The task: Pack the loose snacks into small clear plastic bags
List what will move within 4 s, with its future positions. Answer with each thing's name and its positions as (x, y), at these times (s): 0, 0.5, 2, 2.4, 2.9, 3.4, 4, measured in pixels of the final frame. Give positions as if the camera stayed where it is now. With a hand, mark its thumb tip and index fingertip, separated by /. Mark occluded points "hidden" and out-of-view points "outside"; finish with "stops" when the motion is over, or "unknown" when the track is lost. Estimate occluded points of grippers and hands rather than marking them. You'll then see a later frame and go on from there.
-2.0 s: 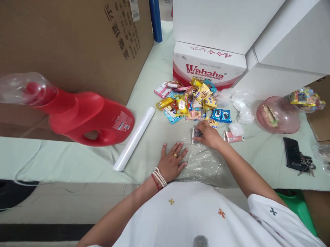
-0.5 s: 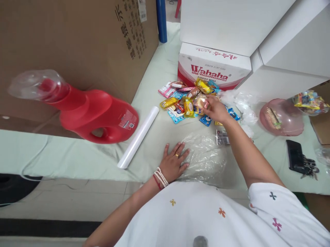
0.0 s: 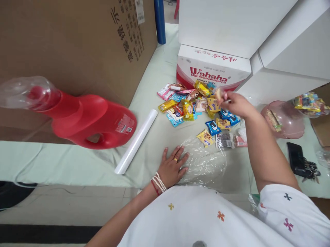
yellow wrapped cake snack: (202, 89) (217, 87) (196, 162) stops
dark snack in clear packet: (225, 140) (225, 140) (225, 140) (222, 141) (228, 142) (196, 152) (232, 156)
clear plastic film piece: (203, 162) (203, 162) (203, 162) (203, 162) (203, 162) (203, 162) (192, 168)
pink snack in clear packet: (241, 141) (241, 141) (244, 149) (251, 159) stops
left hand: (188, 168)/(189, 154) (187, 167)/(188, 151) (179, 161)/(184, 153) (174, 168)/(176, 152) (171, 172)/(172, 150) (170, 173)/(170, 151) (165, 176)/(170, 170)
right hand: (218, 103)/(222, 102) (216, 96)/(222, 91) (240, 151)/(240, 152) (223, 136)/(219, 136) (231, 146)/(230, 137) (197, 158)/(194, 149) (215, 179)/(209, 175)

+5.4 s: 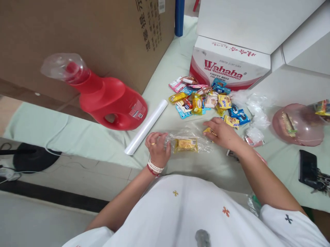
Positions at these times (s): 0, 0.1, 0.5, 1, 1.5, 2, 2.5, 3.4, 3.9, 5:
yellow wrapped cake snack: (186, 145) (186, 145) (185, 142) (182, 145) (183, 145) (192, 146) (194, 145) (298, 120) stops
clear plastic film piece: (188, 141) (187, 142) (187, 138) (182, 145) (182, 146) (193, 148) (193, 146) (298, 120) stops
clear plastic film piece: (254, 134) (254, 134) (254, 134) (254, 134) (254, 134) (254, 134) (254, 134) (254, 134) (252, 135) (214, 135)
left hand: (169, 141)/(168, 134) (172, 144)/(175, 139) (175, 150)/(182, 144) (172, 139)/(174, 131) (172, 144)/(171, 142) (187, 148)/(191, 146) (192, 147)/(187, 145) (182, 156)/(181, 145) (193, 151)/(194, 149) (199, 130)/(201, 129)
right hand: (204, 132)/(201, 127) (192, 132)/(184, 125) (194, 123)/(192, 124) (196, 156)/(191, 159) (194, 160)/(192, 159) (205, 147)/(200, 147) (199, 151)/(197, 152) (276, 121)/(277, 124) (258, 135)/(255, 136) (225, 134)/(223, 138)

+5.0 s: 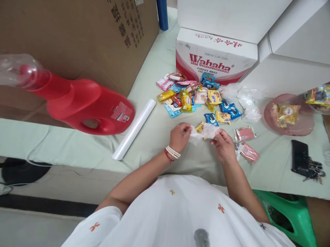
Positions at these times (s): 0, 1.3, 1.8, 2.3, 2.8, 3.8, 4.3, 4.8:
clear plastic film piece: (203, 133) (193, 133) (196, 140) (182, 149) (183, 146) (186, 144) (189, 144) (181, 144)
left hand: (189, 128)/(191, 128) (187, 128)/(184, 132) (186, 133)/(183, 137) (177, 136)/(175, 135) (200, 141)/(196, 153) (179, 144)/(174, 143) (181, 132)/(177, 140) (169, 147)/(169, 150)
right hand: (215, 132)/(213, 135) (204, 141)/(205, 142) (208, 136)/(208, 137) (212, 142)/(210, 142) (201, 141)/(200, 136) (198, 133)/(201, 138) (205, 135)/(208, 141) (193, 147)/(194, 146)

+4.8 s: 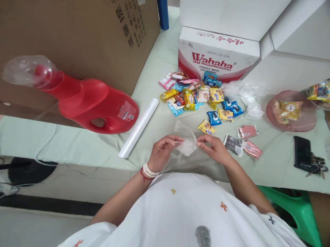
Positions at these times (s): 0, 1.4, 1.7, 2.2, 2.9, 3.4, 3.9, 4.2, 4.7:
clear plastic film piece: (186, 141) (191, 147) (188, 143) (186, 144) (189, 145) (173, 152) (183, 145) (185, 145) (185, 148)
clear plastic film piece: hidden hidden hidden hidden (185, 148) (186, 147) (219, 136) stops
left hand: (175, 143)/(175, 147) (182, 138)/(176, 139) (176, 132)/(170, 143) (169, 135)/(169, 145) (171, 146)/(166, 151) (162, 153)/(155, 158) (174, 158)/(176, 159) (172, 157)/(177, 155) (167, 137)/(167, 139)
right hand: (198, 144)/(198, 143) (203, 144)/(204, 148) (206, 146)/(207, 151) (201, 130)/(201, 135) (206, 130)/(206, 133) (190, 146)/(190, 141) (223, 131)/(225, 118) (191, 131)/(190, 133) (202, 129)/(203, 133)

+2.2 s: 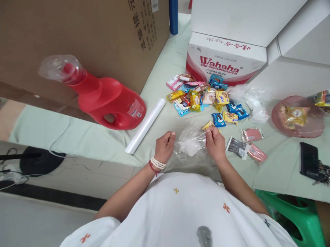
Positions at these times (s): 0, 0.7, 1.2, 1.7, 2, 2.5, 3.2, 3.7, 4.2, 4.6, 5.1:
yellow wrapped cake snack: (195, 101) (195, 101) (195, 101) (195, 101) (195, 101) (195, 101) (195, 101) (195, 98) (183, 133) (189, 133) (189, 133)
clear plastic film piece: (191, 143) (193, 144) (177, 150) (188, 143) (191, 144) (189, 146) (187, 141) (184, 137) (183, 139) (185, 136) (189, 132)
clear plastic film piece: hidden (191, 146) (190, 146) (226, 135) stops
left hand: (175, 133)/(174, 143) (177, 144)/(171, 148) (167, 150)/(160, 155) (179, 155)/(181, 157) (177, 154)/(182, 153) (173, 135)/(172, 137) (170, 122)/(164, 122) (171, 134)/(166, 136) (166, 144)/(162, 147) (163, 156)/(170, 153) (171, 126)/(165, 133)
right hand: (206, 130)/(205, 136) (211, 130)/(210, 134) (194, 146)/(194, 141) (227, 132)/(230, 120) (196, 130)/(195, 133) (207, 130)/(207, 134) unknown

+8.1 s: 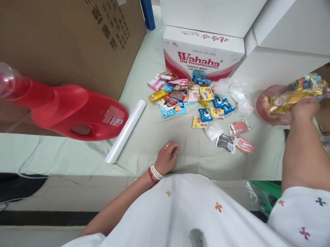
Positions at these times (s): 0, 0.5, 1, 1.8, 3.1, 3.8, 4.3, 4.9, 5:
yellow wrapped cake snack: (241, 122) (286, 115) stops
clear plastic film piece: (240, 124) (288, 115) stops
clear plastic film piece: (213, 131) (213, 131) (192, 145) (194, 139) (184, 132) (186, 144) (183, 146) (201, 150) (201, 150)
left hand: (176, 152)/(179, 149) (173, 149)/(176, 147) (192, 139)/(189, 139) (189, 138)/(188, 142) (171, 124)/(175, 128) (183, 131)/(182, 135) (161, 136)/(157, 136) (183, 151)/(184, 135) (184, 153)/(183, 137)

